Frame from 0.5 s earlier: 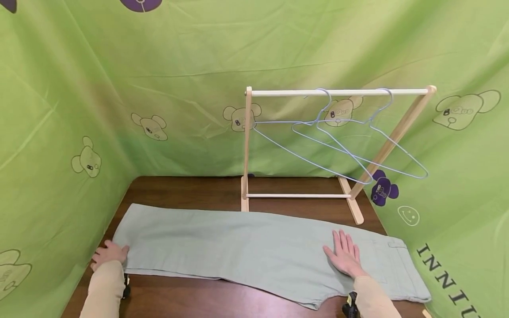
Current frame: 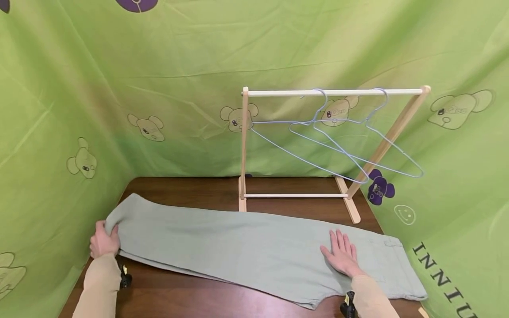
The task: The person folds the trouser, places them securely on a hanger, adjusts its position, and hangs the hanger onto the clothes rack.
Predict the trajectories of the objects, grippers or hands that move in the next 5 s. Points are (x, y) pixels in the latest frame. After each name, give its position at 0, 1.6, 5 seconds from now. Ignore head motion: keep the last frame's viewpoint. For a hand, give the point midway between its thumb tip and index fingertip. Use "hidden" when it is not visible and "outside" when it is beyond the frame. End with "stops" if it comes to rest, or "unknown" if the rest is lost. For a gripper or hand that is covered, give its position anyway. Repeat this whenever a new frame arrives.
left hand: (124, 225) (114, 251) unknown
right hand: (340, 238) (339, 239) (366, 249)

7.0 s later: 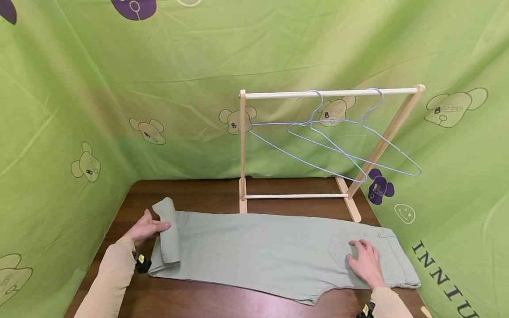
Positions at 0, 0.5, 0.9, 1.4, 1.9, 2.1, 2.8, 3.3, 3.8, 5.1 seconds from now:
light green trousers: (278, 253) (280, 253) (281, 253) (284, 253) (288, 253) stops
left hand: (173, 218) (190, 224) (201, 219) (219, 222) (237, 224) (242, 227) (255, 238) (253, 240) (249, 246) (253, 252)
right hand: (363, 249) (363, 249) (363, 249) (362, 249) (362, 249) (362, 249) (362, 249) (316, 247) (266, 260) (263, 262)

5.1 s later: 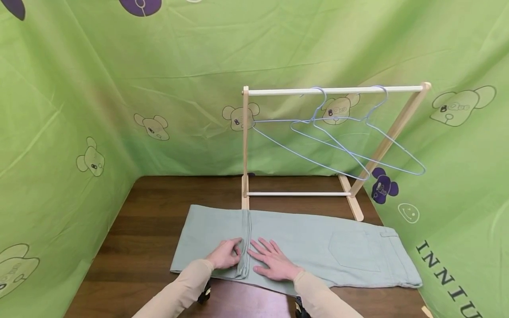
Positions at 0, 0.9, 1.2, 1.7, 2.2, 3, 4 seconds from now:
left hand: (254, 249) (231, 236) (206, 225) (198, 228) (199, 228) unknown
right hand: (264, 259) (260, 248) (258, 247) (261, 245) (261, 247) (258, 246) (273, 245)

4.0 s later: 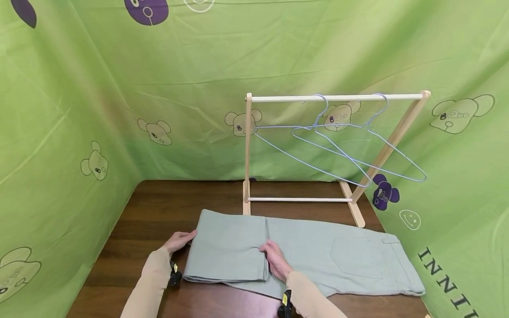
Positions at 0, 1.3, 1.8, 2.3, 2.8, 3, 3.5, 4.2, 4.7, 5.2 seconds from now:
left hand: (209, 236) (212, 232) (218, 233) (218, 239) (210, 250) (210, 254) (209, 251) (211, 251) (210, 250) (215, 245)
right hand: (274, 250) (280, 232) (282, 244) (285, 242) (288, 250) (288, 251) (287, 259) (289, 271) (288, 266) (287, 256)

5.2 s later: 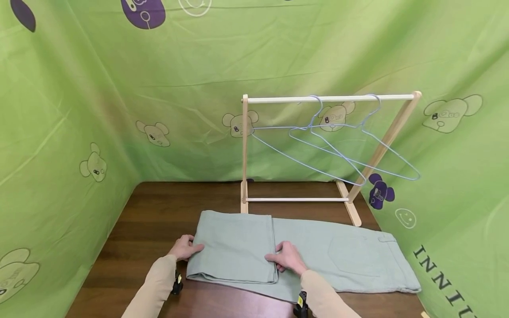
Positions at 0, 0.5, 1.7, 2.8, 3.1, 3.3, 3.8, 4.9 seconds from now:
left hand: (213, 245) (212, 243) (220, 246) (219, 229) (215, 226) (215, 228) (216, 229) (221, 233)
right hand: (284, 256) (286, 256) (283, 247) (289, 242) (292, 241) (293, 242) (292, 241) (297, 239)

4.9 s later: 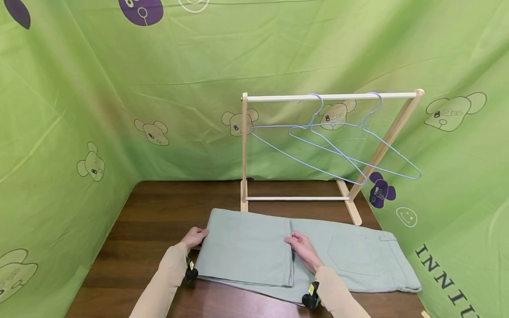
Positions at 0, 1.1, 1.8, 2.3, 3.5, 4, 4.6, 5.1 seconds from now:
light green trousers: (302, 255) (283, 258) (285, 258) stops
left hand: (221, 233) (202, 237) (203, 235) (206, 237) (207, 235) stops
right hand: (297, 238) (280, 241) (281, 240) (290, 237) (293, 248) (297, 247) (300, 245) (296, 242)

